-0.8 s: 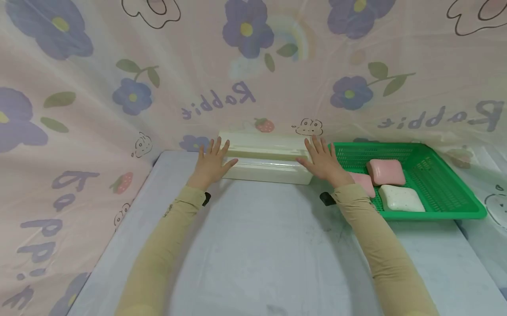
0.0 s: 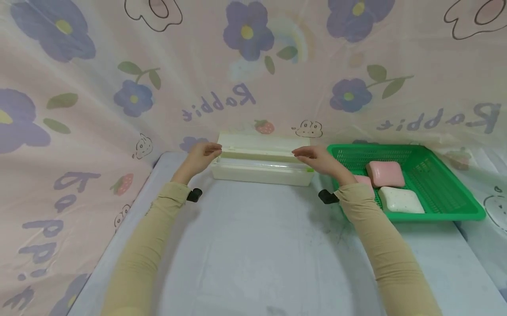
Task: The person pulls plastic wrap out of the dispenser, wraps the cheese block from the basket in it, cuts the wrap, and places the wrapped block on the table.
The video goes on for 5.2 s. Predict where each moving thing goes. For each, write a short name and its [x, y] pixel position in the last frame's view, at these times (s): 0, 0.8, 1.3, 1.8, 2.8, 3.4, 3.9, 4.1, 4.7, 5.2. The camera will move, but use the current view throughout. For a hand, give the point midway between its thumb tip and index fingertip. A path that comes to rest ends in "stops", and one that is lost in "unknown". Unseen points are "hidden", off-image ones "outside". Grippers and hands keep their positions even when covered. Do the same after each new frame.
clear plastic wrap sheet: [262, 165] [260, 164] [260, 165] [260, 165] [260, 164] [260, 163] [259, 163] [259, 162] [261, 159] [262, 154]
left hand: [223, 149] [231, 157] [231, 162] [232, 159] [230, 158] [229, 158] [227, 157] [226, 157] [224, 152] [222, 147]
right hand: [298, 155] [293, 167] [294, 169] [293, 166] [295, 163] [297, 159] [298, 159] [298, 159] [302, 154] [307, 148]

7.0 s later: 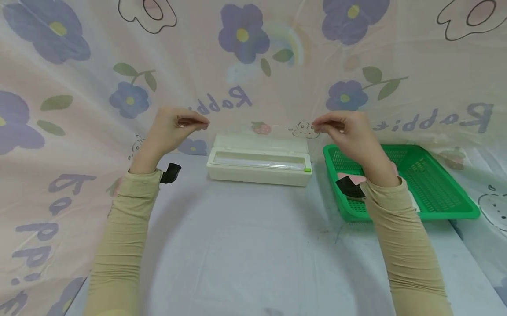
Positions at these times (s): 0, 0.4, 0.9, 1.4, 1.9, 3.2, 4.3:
clear plastic wrap sheet: [260, 145] [259, 144] [258, 149] [254, 185] [253, 217] [255, 218] [257, 219]
left hand: [208, 125] [203, 123] [195, 131] [186, 194] [200, 259] [199, 265] [203, 248]
right hand: [319, 125] [322, 129] [324, 148] [319, 220] [311, 274] [304, 290] [315, 301]

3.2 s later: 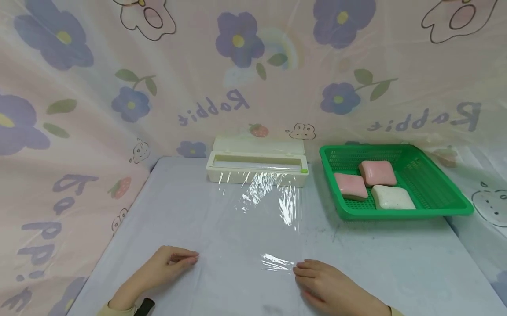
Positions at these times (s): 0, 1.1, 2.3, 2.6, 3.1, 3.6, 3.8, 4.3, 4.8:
pink cheese block: [351, 186] [351, 186] [351, 186] [351, 186] [348, 183] [347, 179] [349, 176] [358, 167] [350, 156]
left hand: [198, 261] [202, 245] [201, 246] [200, 244] [198, 240] stops
right hand: [300, 285] [311, 296] [373, 171] [370, 176] [363, 175] [361, 175] [362, 173] [378, 159] [376, 150]

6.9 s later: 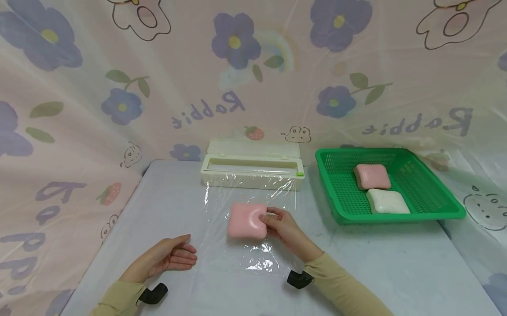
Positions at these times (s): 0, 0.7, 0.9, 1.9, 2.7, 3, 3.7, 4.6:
clear plastic wrap sheet: [248, 223] [248, 223] [248, 223] [248, 223] [248, 222] [248, 221] [249, 214] [248, 209]
right hand: [263, 215] [260, 219] [260, 219] [292, 232] [297, 269] [296, 268] [296, 247] [292, 226]

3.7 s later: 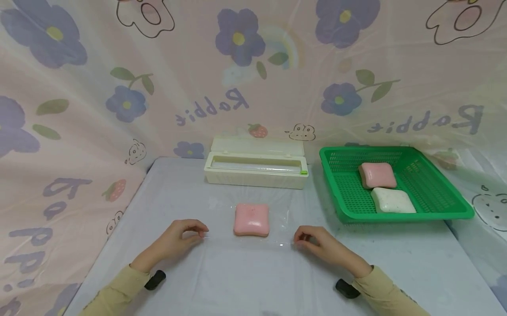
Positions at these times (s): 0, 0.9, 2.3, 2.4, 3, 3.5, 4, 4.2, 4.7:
clear plastic wrap sheet: [252, 212] [251, 207] [254, 206] [253, 207] [252, 208] [253, 207] [253, 192] [253, 187] [253, 181]
pink cheese block: [252, 219] [252, 219] [252, 219] [252, 219] [251, 218] [253, 216] [253, 199] [253, 194] [253, 185]
left hand: [205, 236] [209, 215] [215, 209] [223, 210] [244, 229] [244, 222] [245, 199] [245, 190] [243, 179]
right hand: [299, 245] [295, 224] [300, 220] [296, 220] [266, 226] [263, 223] [267, 201] [266, 192] [268, 182]

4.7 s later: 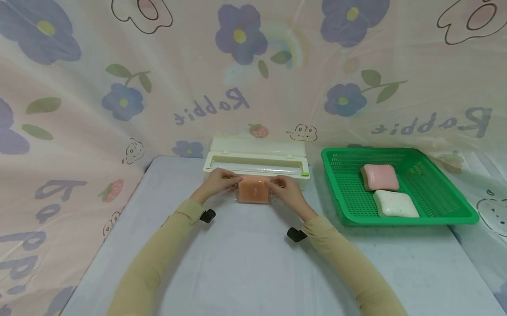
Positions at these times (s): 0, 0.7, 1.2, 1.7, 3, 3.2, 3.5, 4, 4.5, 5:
clear plastic wrap sheet: [254, 186] [256, 186] [256, 186] [255, 184] [266, 187] stops
left hand: [243, 181] [221, 191] [217, 184] [220, 183] [257, 166] [286, 167] [302, 167] [307, 168] stops
right hand: [269, 183] [290, 197] [297, 190] [296, 188] [308, 180] [308, 177] [308, 175] stops

